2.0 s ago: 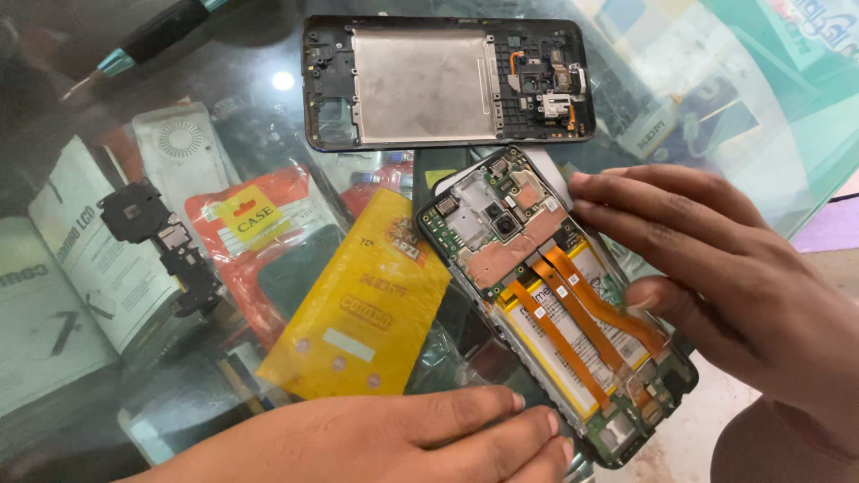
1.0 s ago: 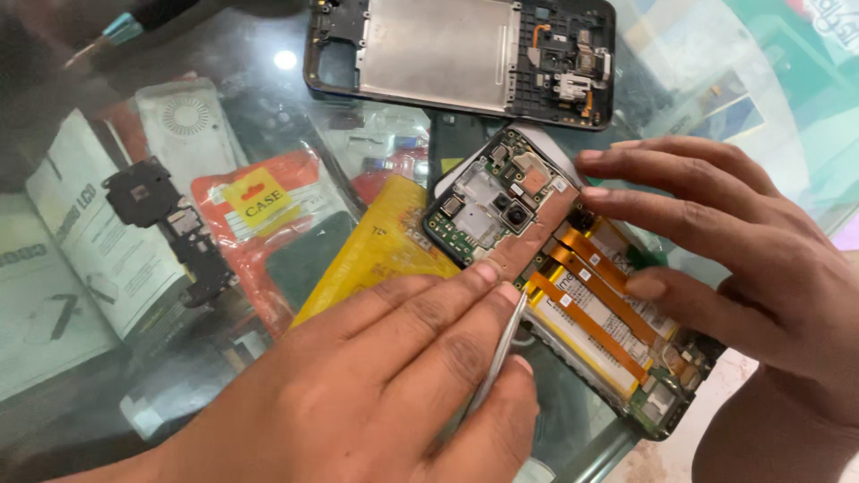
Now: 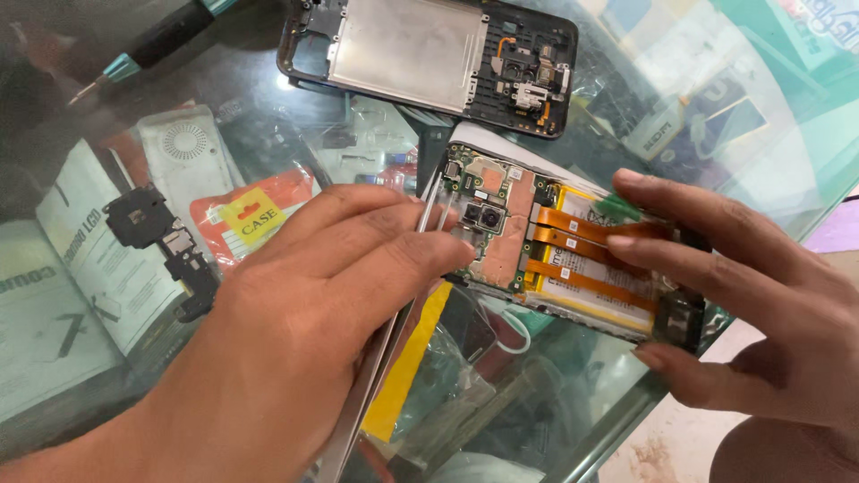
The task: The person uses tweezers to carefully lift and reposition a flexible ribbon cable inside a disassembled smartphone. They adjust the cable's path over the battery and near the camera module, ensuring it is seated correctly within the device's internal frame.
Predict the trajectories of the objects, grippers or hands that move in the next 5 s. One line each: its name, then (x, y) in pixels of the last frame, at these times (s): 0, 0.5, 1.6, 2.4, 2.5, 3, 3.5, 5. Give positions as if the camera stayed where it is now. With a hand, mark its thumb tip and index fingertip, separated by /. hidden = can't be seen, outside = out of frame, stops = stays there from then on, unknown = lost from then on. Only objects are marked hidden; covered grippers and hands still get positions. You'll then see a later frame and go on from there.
opened smartphone with exposed board and battery: (570, 248) (552, 239) (541, 241) (539, 245) (537, 245) (544, 242) (555, 243) (551, 247)
metal tweezers: (383, 335) (353, 328) (337, 335) (314, 302) (322, 303) (346, 306) (343, 289) (419, 351)
left hand: (402, 308)/(448, 240) (410, 276)/(436, 221) (417, 259)/(439, 225) (412, 230)/(430, 205) (416, 234)/(433, 202) (422, 238)/(443, 191) (419, 229)/(435, 177) (427, 347)/(454, 282)
right hand: (637, 350)/(625, 233) (594, 330)/(543, 254) (589, 321)/(506, 269) (592, 328)/(515, 268) (590, 328)/(515, 268) (590, 335)/(513, 273) (596, 328)/(511, 271) (600, 330)/(518, 271)

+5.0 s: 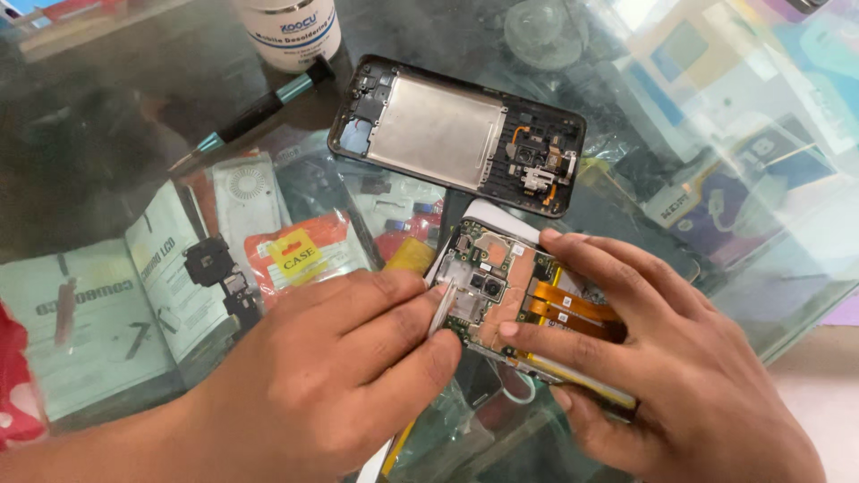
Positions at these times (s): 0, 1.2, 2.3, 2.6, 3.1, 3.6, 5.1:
opened smartphone with exposed board and battery: (540, 311) (544, 333) (537, 344) (542, 319) (527, 307) (523, 314) (520, 311)
metal tweezers: (407, 386) (405, 347) (366, 324) (402, 375) (319, 358) (294, 366) (312, 381)
left hand: (415, 384)/(439, 333) (399, 384)/(430, 340) (372, 332)/(395, 305) (417, 369)/(452, 321) (386, 308)/(384, 255) (375, 312)/(371, 282) (389, 346)/(377, 316)
right hand: (583, 392)/(504, 330) (544, 408)/(506, 354) (584, 422)/(534, 347) (573, 405)/(513, 329) (567, 399)/(505, 320) (562, 402)/(500, 321) (548, 399)/(501, 319)

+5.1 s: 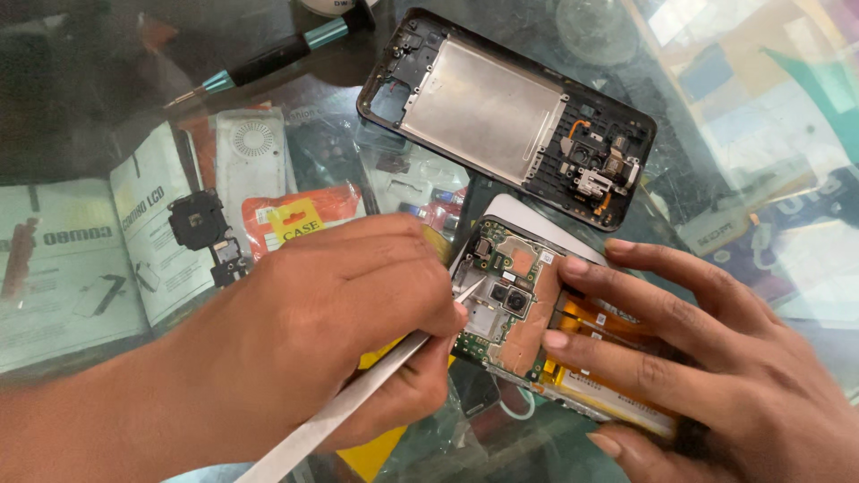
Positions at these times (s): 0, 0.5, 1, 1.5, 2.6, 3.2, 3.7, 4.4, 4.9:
opened smartphone with exposed board and battery: (570, 331) (569, 334) (568, 331) (568, 331) (568, 333) (564, 332) (602, 336) (596, 325) (598, 323)
metal tweezers: (352, 396) (355, 398) (349, 389) (345, 392) (368, 407) (339, 382) (321, 396) (370, 394) (369, 395)
left hand: (439, 361)/(435, 328) (436, 361)/(436, 328) (433, 359)/(429, 326) (433, 359)/(429, 326) (438, 369)/(440, 343) (417, 332)/(406, 300) (427, 343)/(392, 325) (416, 369)/(397, 343) (436, 363)/(408, 337)
right hand: (591, 432)/(552, 339) (591, 432)/(551, 347) (594, 428)/(549, 343) (593, 429)/(550, 343) (591, 430)/(548, 345) (589, 428)/(548, 344) (631, 412)/(581, 353) (532, 399)/(564, 268) (535, 382)/(590, 257)

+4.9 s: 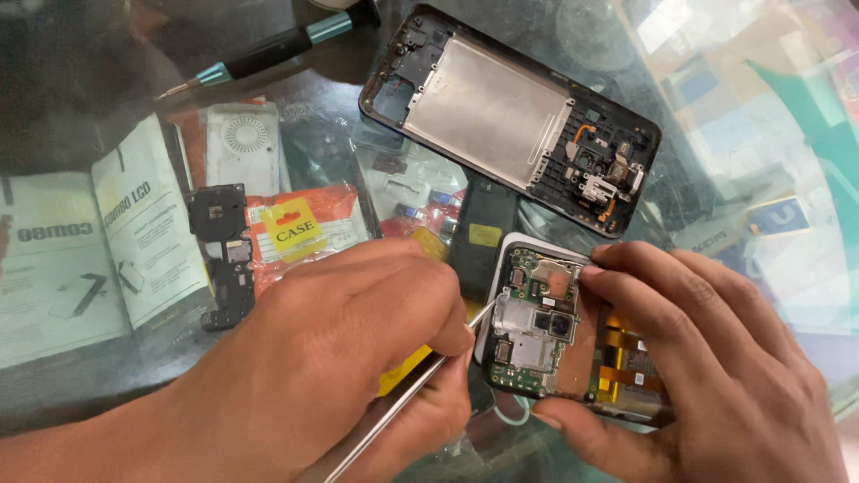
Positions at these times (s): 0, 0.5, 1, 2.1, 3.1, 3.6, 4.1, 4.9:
metal tweezers: (387, 413) (411, 419) (383, 402) (398, 415) (405, 409) (391, 401) (406, 410) (410, 411)
left hand: (457, 378)/(432, 351) (462, 387)/(444, 361) (470, 373)/(448, 345) (469, 386)/(449, 355) (474, 376)/(459, 349) (475, 362)/(452, 340) (470, 378)/(468, 341) (487, 371)/(466, 352)
right hand: (544, 394)/(605, 268) (544, 398)/(569, 275) (540, 400)/(569, 280) (540, 403)/(567, 281) (540, 408)/(569, 285) stops

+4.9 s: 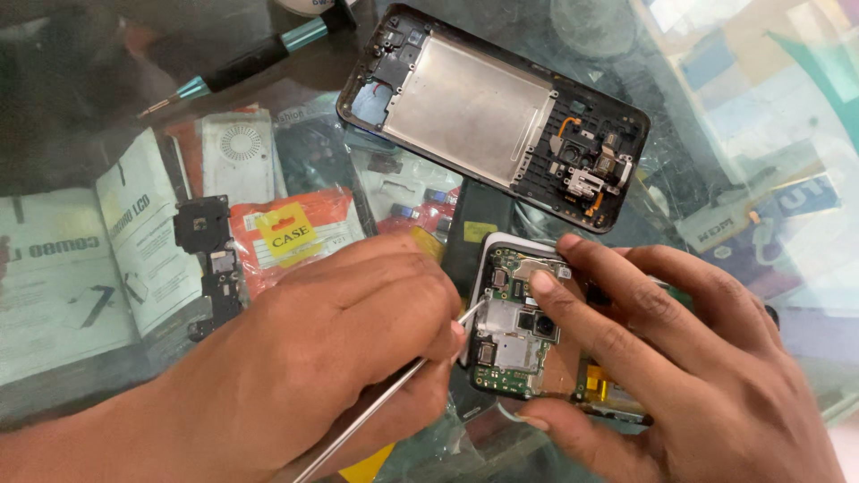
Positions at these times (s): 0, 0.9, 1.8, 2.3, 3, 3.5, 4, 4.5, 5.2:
opened smartphone with exposed board and battery: (601, 338) (598, 338) (599, 339) (600, 353) (599, 360) (596, 358) stops
metal tweezers: (372, 409) (383, 405) (388, 409) (250, 445) outside (341, 461) (348, 452) (320, 457) (335, 454)
left hand: (451, 368)/(426, 350) (453, 374)/(443, 341) (455, 376)/(445, 343) (408, 339)/(391, 320) (453, 399)/(437, 376) (451, 379)/(428, 369) (463, 371)/(420, 371) (449, 375)/(412, 366) (456, 372)/(415, 368)
right hand: (526, 410)/(550, 279) (526, 410)/(550, 278) (528, 411)/(547, 281) (516, 419)/(541, 294) (519, 431)/(544, 303) (515, 431)/(542, 304) stops

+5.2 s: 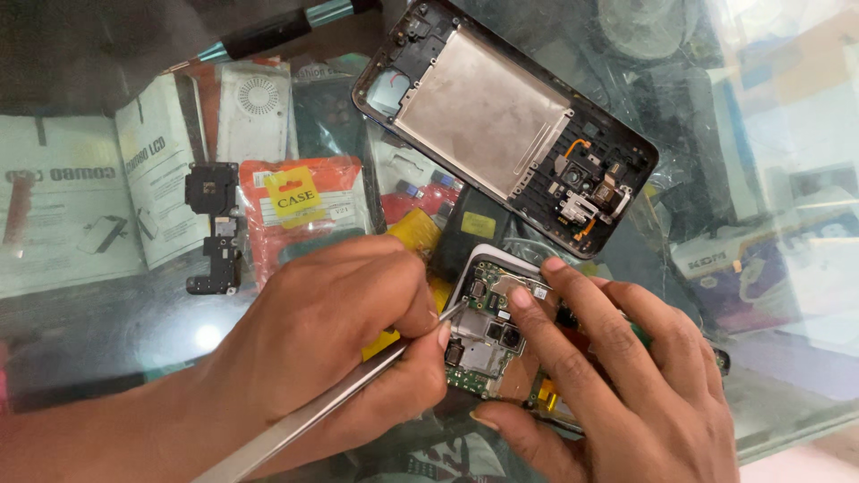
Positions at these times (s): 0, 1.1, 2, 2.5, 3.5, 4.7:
metal tweezers: (319, 402) (306, 407) (315, 404) (330, 402) (325, 391) (349, 403)
left hand: (435, 352)/(398, 343) (429, 346)/(397, 338) (434, 335)/(398, 329) (431, 347)/(398, 340) (425, 342)/(397, 331) (430, 353)/(398, 340)

